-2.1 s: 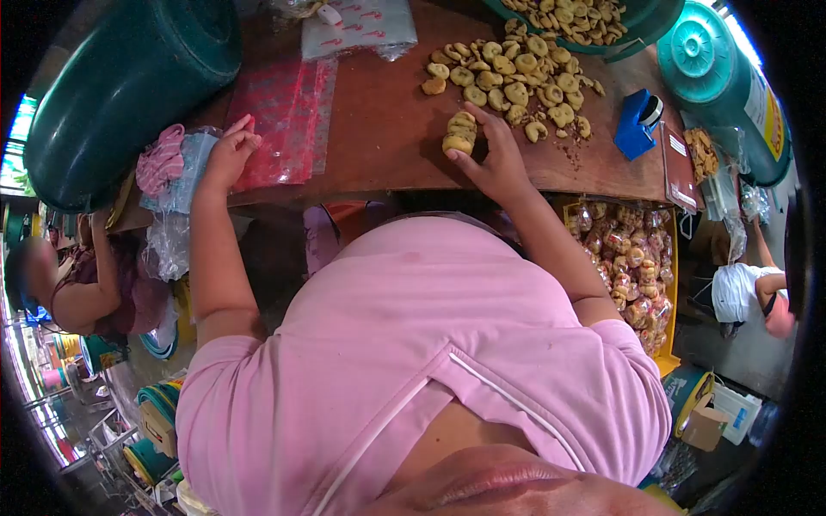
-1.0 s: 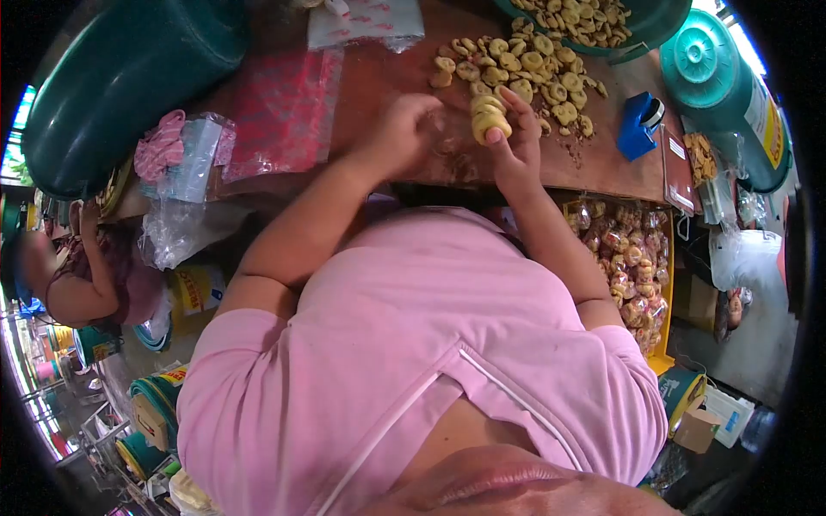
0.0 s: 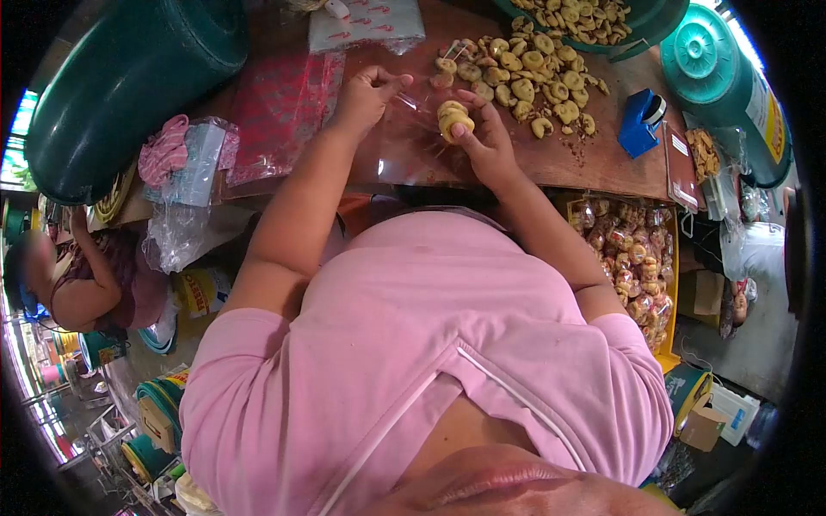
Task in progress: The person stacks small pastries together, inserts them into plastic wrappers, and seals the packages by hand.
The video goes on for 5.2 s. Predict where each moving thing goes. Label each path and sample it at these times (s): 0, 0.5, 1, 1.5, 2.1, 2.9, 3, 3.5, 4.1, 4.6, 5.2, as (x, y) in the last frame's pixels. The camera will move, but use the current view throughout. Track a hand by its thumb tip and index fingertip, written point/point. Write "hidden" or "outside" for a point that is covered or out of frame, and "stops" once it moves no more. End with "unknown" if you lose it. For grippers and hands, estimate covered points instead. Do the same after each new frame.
stack of small round pastries: (454, 121) (452, 118) (427, 103) (446, 117) (438, 129) (433, 134) (432, 133) (433, 133) (430, 134) (435, 137) (444, 141)
clear plastic wrapper: (423, 123) (410, 98) (395, 130) (423, 120) (425, 150) hidden hidden hidden hidden hidden hidden
clear plastic wrapper: hidden (375, 86) (373, 82) (284, 91) (285, 111) hidden hidden hidden hidden hidden hidden
left hand: (409, 75)/(400, 87) (360, 64)/(353, 79) (356, 68)/(346, 74) (266, 66)/(240, 59) (420, 188)/(407, 127) (421, 151)/(448, 114) (422, 152)/(449, 113) (422, 151)/(447, 113) (420, 149)/(448, 100) (419, 164)/(442, 112) (434, 168)/(437, 129)
right hand: (452, 125)/(456, 96) (447, 118)/(451, 94) (430, 93)/(423, 86) (448, 110)/(441, 100) (428, 146)/(451, 94) (479, 189)/(494, 190) (478, 185)/(488, 199) (479, 166)/(491, 173) (481, 159)/(489, 157) (474, 162)/(481, 161) (474, 166)/(483, 163)

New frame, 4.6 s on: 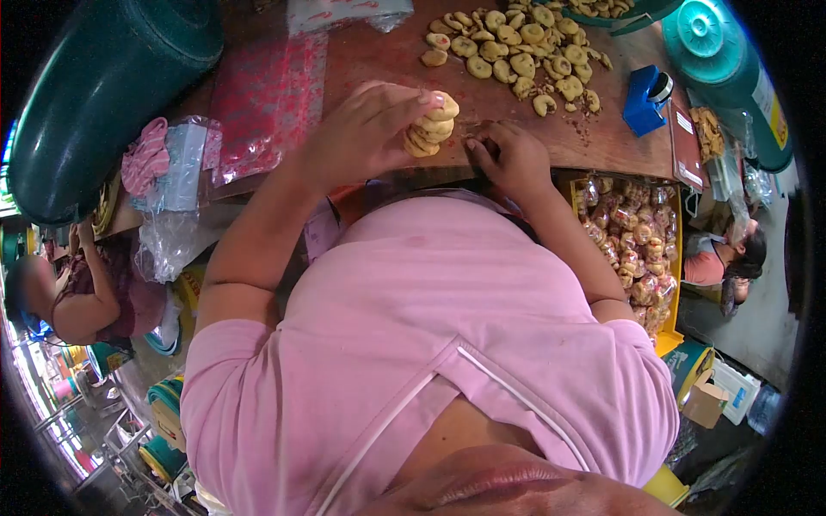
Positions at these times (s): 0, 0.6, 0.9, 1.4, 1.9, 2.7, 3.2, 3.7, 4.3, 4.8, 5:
stack of small round pastries: (431, 124) (443, 130) (441, 126) (422, 116) (421, 116) (327, 67) (323, 68) (375, 95) (390, 108) (388, 100) (388, 99)
small pastry fragment: hidden hidden hidden hidden hidden hidden hidden hidden (437, 102) (537, 81) (547, 81)
left hand: (415, 152)/(438, 97) (432, 157)/(434, 119) (429, 159)/(420, 87) (418, 147)/(413, 48) (417, 141)/(405, 41) (281, 83)/(368, 34) (274, 80)/(363, 36) (318, 90)/(381, 53) (347, 107)/(393, 63) (340, 99)/(393, 67) (343, 96)/(393, 68)
right hand: (473, 145)/(480, 143) (474, 149)/(483, 144) (475, 148)/(484, 144) (473, 146)/(484, 144) (474, 146)/(485, 144) (472, 147)/(479, 143) (472, 147)/(481, 145) (421, 117)/(427, 88) (442, 102)/(440, 100) (537, 82)/(525, 83) (551, 81)/(538, 82)

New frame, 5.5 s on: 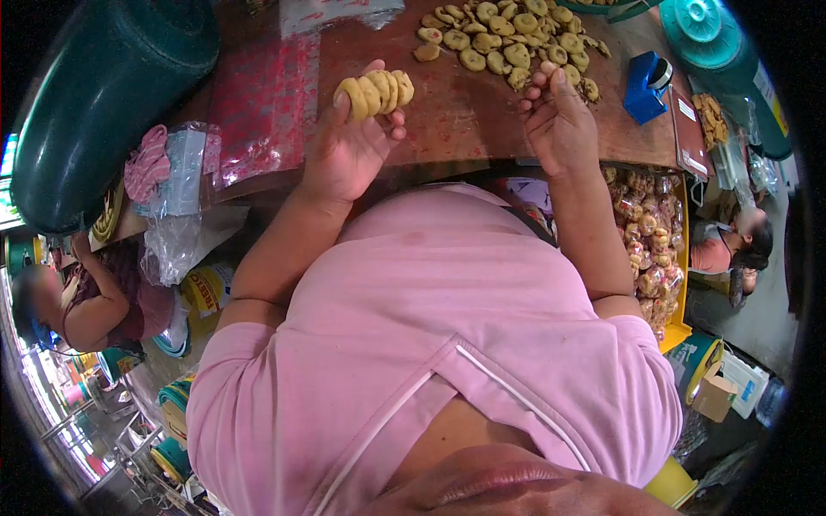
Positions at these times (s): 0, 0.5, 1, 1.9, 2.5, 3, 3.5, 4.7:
stack of small round pastries: (374, 94) (378, 82) (423, 96) (422, 97) (424, 98) (432, 112) (418, 120) hidden
clear plastic wrapper: hidden hidden hidden hidden hidden (451, 136) (410, 143) (413, 89)
small pastry fragment: (549, 68) (593, 97) hidden hidden hidden hidden hidden hidden
left hand: (334, 93)/(380, 67) (356, 83)/(379, 60) (425, 121)/(424, 63) (424, 121)/(423, 61) (425, 120)/(425, 63) (424, 136)/(443, 75) (417, 133)/(436, 66) (387, 113)/(384, 106)
right hand: (559, 72)/(539, 64) (596, 103)/(591, 101) (538, 193)/(539, 189) (502, 178)/(511, 172) (500, 162)/(490, 175) (471, 124)/(468, 141) (415, 135)/(407, 112) (403, 132)/(406, 118)

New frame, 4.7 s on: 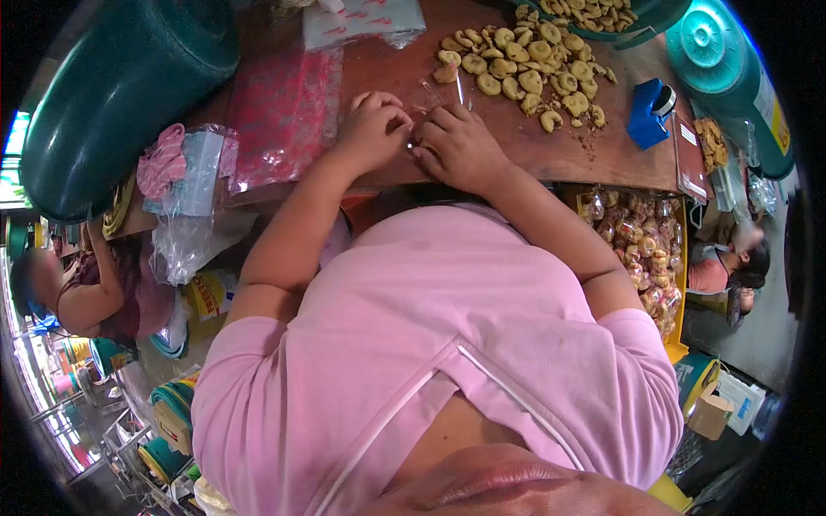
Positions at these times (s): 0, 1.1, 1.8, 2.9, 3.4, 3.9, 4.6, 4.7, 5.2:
clear plastic wrapper: (432, 110) (439, 114) (446, 131) (459, 140) (460, 137) (460, 141) (462, 135) stops
left hand: (405, 131)/(403, 124) (415, 113)/(401, 97) (450, 148)/(433, 119) (453, 151)/(435, 123) (452, 150)/(436, 121) (455, 149)/(437, 121) (449, 139)/(435, 122) (450, 139)/(435, 121) (444, 132)/(434, 119)
right hand: (422, 151)/(425, 137) (442, 157)/(429, 135) (457, 169)/(446, 125) unknown

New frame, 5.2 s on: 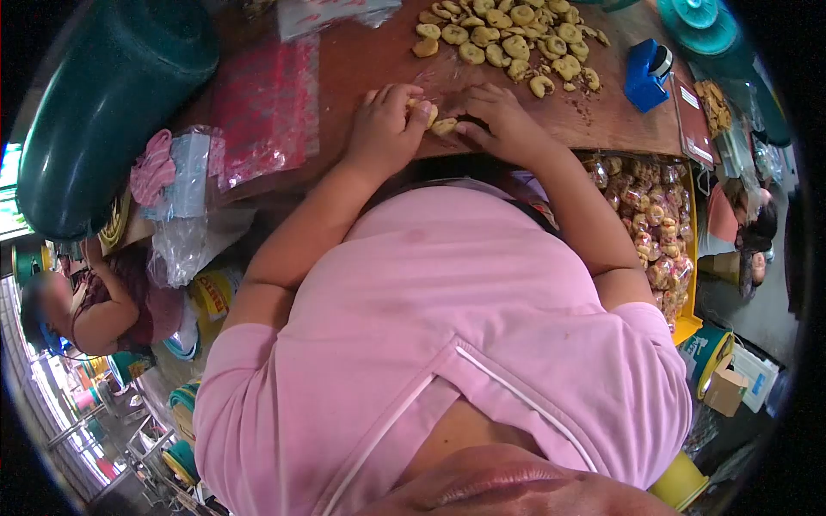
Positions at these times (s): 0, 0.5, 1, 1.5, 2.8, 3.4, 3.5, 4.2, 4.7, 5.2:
clear plastic wrapper: (443, 106) (444, 98) (439, 110) (444, 105) (444, 124) (458, 126) (456, 125) (454, 125) (456, 123) (456, 116)
left hand: (425, 106)/(415, 94) (445, 127)/(421, 94) (443, 126)/(420, 96) (446, 134)/(427, 99) (440, 131)/(439, 108) (444, 133)/(445, 123) stops
right hand: (461, 132)/(453, 113) (454, 132)/(458, 120) (465, 152)/(463, 142) (451, 124)/(450, 117) (465, 126)/(460, 118) (504, 146)/(502, 138) (502, 151)/(499, 143) (480, 135)/(475, 127) (463, 108)/(462, 104) (468, 107)/(461, 99)

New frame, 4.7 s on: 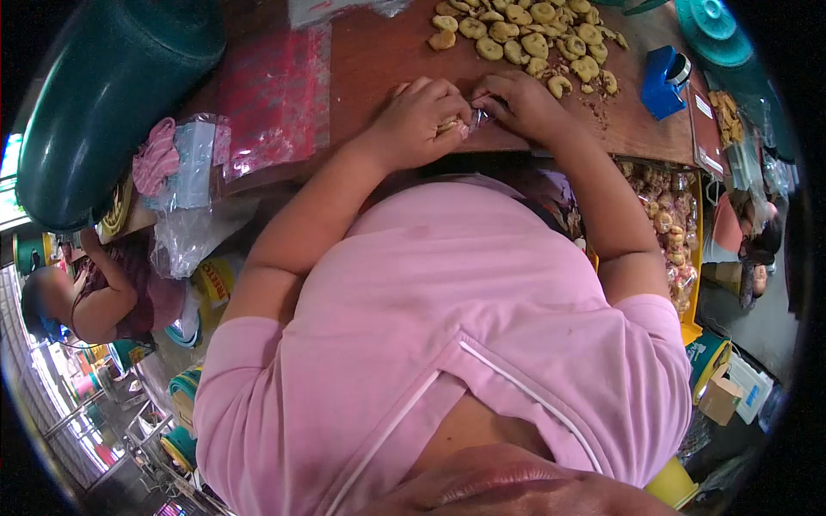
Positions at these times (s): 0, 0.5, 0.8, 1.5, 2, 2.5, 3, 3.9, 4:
stack of small round pastries: (447, 124) (451, 125) (454, 123) (463, 117) (472, 116) (470, 121) (477, 126) hidden hidden
clear plastic wrapper: (472, 120) (472, 112) (471, 118) (476, 118) (482, 116) (474, 118) (484, 122) (497, 110) (496, 109)
left hand: (461, 131)/(464, 121) (460, 131)/(459, 121) (467, 127)/(460, 116) (477, 124)/(464, 115) (494, 118)/(480, 108) (463, 145)/(476, 120) (477, 142)/(488, 118) (498, 124)/(492, 108) (493, 128)/(490, 111)
right hand: (480, 105)/(478, 100) (484, 103)/(478, 95) (486, 120)/(483, 110) (479, 128)/(481, 121) (481, 127)/(484, 118) (484, 128)/(485, 117) (494, 124)/(490, 116) (494, 111)/(497, 105) (500, 112)/(496, 101)

